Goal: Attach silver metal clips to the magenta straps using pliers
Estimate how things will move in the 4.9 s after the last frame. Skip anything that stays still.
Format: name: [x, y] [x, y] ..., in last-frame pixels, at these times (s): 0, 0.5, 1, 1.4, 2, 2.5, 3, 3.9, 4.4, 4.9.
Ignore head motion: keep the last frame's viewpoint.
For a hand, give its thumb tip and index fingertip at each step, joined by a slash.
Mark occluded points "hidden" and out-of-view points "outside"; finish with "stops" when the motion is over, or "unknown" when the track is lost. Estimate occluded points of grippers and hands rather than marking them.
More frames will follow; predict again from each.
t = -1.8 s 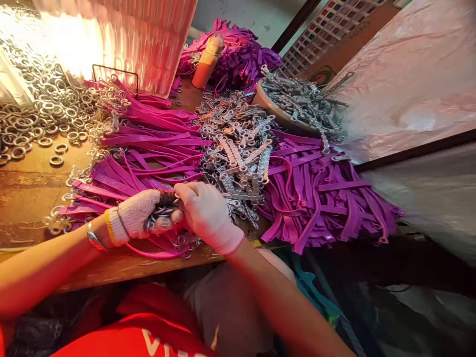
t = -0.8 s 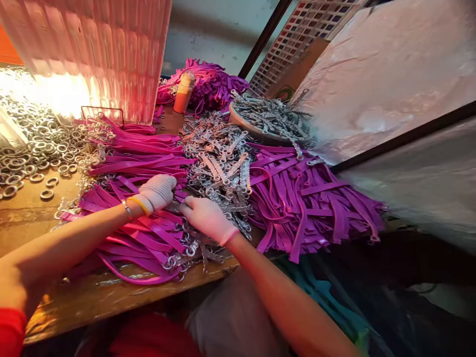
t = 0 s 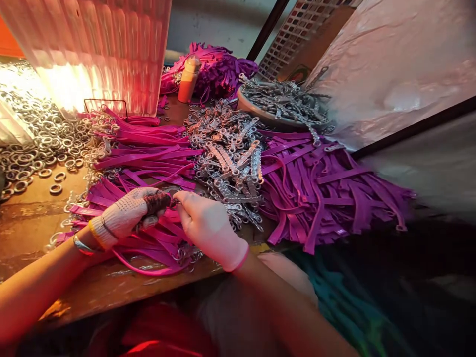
bunch of silver metal rings: hidden hidden hidden [149, 213] [151, 217] [154, 230] [156, 235] hidden hidden hidden
magenta strap: hidden [147, 204] [153, 204] [162, 216] hidden hidden hidden hidden hidden hidden
silver metal clip: hidden hidden hidden hidden hidden hidden [183, 199] [187, 192] [190, 188] [196, 200]
left hand: [170, 200]/[164, 215] [161, 217]/[166, 220] [163, 221]/[172, 224] [163, 194]/[169, 195] [164, 204]/[176, 194] [169, 218]/[168, 218] [181, 212]/[182, 207] [172, 217]/[168, 220] [176, 193]/[174, 197] [190, 198]/[192, 199]
right hand: [179, 205]/[172, 201] [175, 207]/[174, 204] [175, 217]/[183, 211] [177, 215]/[195, 217] [212, 149]/[210, 148] [174, 217]/[156, 210] [183, 198]/[183, 190] [180, 209]/[173, 206] [189, 196]/[183, 191] [190, 200]/[195, 211]

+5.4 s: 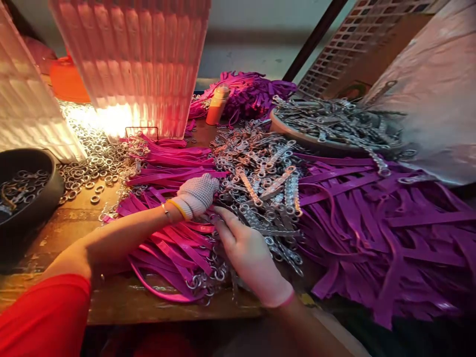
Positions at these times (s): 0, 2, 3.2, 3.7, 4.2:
silver metal clip: hidden [240, 179] [201, 221] [187, 239] [194, 228]
right hand: [218, 221]/[212, 208] [237, 183]/[243, 187] [200, 228]/[197, 215] [190, 243]/[183, 231] [193, 230]/[195, 220]

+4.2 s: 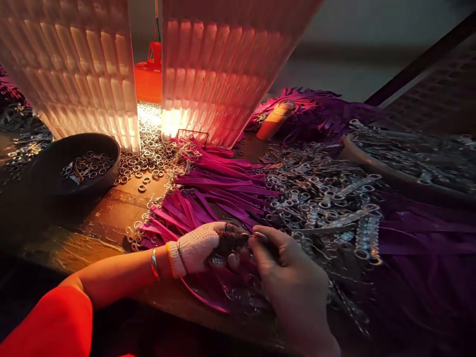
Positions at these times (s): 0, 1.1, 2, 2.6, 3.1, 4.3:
magenta strap: hidden hidden hidden [215, 211] [224, 218] hidden
silver metal clip: [253, 236] hidden [266, 225] [248, 235] hidden hidden
left hand: [243, 240]/[250, 242] [257, 261]/[238, 263] [256, 219]/[248, 227] [234, 242]/[240, 248] [237, 240]/[242, 241] [256, 244]/[243, 254]
right hand: [254, 237]/[254, 228] [245, 257]/[249, 271] [276, 233]/[262, 223] [243, 245]/[245, 227] [238, 252]/[249, 253] [262, 244]/[252, 228]

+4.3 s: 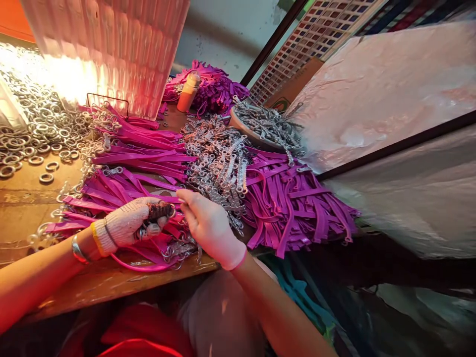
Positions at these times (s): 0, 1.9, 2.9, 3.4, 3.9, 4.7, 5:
magenta strap: hidden hidden [145, 192] [183, 189] [151, 193] hidden hidden
silver metal clip: [178, 202] [174, 176] [174, 209] hidden hidden hidden hidden
silver metal clip: hidden hidden hidden hidden [215, 200] [167, 196] [175, 189]
left hand: [174, 209]/[167, 221] [170, 214]/[166, 217] [169, 214]/[168, 222] [149, 182]/[155, 183] unknown
right hand: [181, 207]/[173, 196] [182, 178]/[172, 172] [173, 216]/[177, 212] [220, 210]/[227, 211] [221, 208]/[216, 204] [168, 206]/[159, 192] [175, 204]/[167, 187]

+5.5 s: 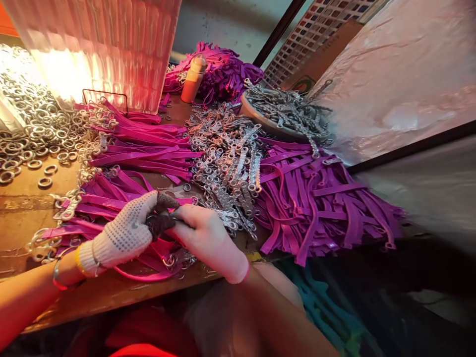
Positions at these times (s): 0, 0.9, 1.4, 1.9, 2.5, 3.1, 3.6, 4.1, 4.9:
bunch of silver metal rings: hidden hidden hidden hidden hidden hidden [144, 222] [156, 238] [152, 226]
magenta strap: hidden hidden [145, 145] [132, 183] [141, 189] [153, 203] hidden hidden hidden
silver metal clip: [171, 212] [198, 191] [192, 194] [168, 202] [168, 208] hidden hidden hidden hidden
silver metal clip: hidden hidden hidden hidden hidden hidden [217, 194] [166, 212] [172, 206]
left hand: [175, 215]/[175, 207] [182, 148]/[176, 146] [184, 156]/[181, 157] [158, 215]/[155, 224] [162, 218]/[163, 223] [152, 191]/[157, 191] [150, 173]/[179, 194] [171, 193]/[186, 201] [174, 202]/[174, 189]
right hand: [171, 221]/[172, 232] [200, 195]/[194, 196] [197, 196]/[188, 187] [176, 214]/[169, 205] [172, 218]/[172, 209] [182, 220]/[192, 216] [223, 190]/[218, 188] [168, 213]/[159, 202] [169, 211]/[169, 215]

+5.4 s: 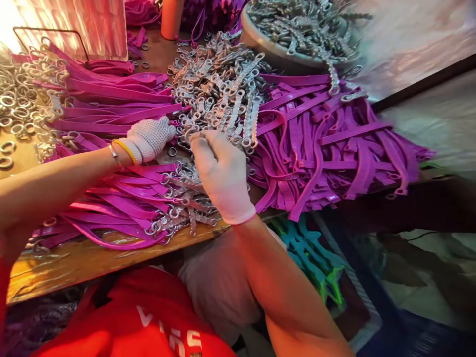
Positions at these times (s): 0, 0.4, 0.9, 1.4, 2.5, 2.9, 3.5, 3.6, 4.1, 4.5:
bunch of silver metal rings: hidden hidden hidden hidden [94, 170] hidden hidden hidden hidden [128, 179]
magenta strap: [123, 130] [94, 155] [100, 166] [119, 167] [125, 174] hidden hidden hidden hidden hidden
silver metal clip: [195, 137] [143, 170] [144, 185] hidden hidden hidden hidden hidden hidden hidden
silver metal clip: hidden hidden hidden hidden [193, 151] [189, 156] [145, 163] [140, 164] [145, 159] [153, 163]
left hand: [177, 140]/[174, 138] [133, 172]/[124, 186] [133, 194]/[135, 204] unknown
right hand: [199, 137]/[189, 145] [148, 177]/[140, 170] [140, 192]/[138, 172] [148, 201]/[160, 189] [191, 157]/[195, 157] [192, 156]/[190, 153] [137, 173]/[144, 151] [125, 175]/[138, 154] [145, 173]/[152, 185] [147, 175]/[158, 183]

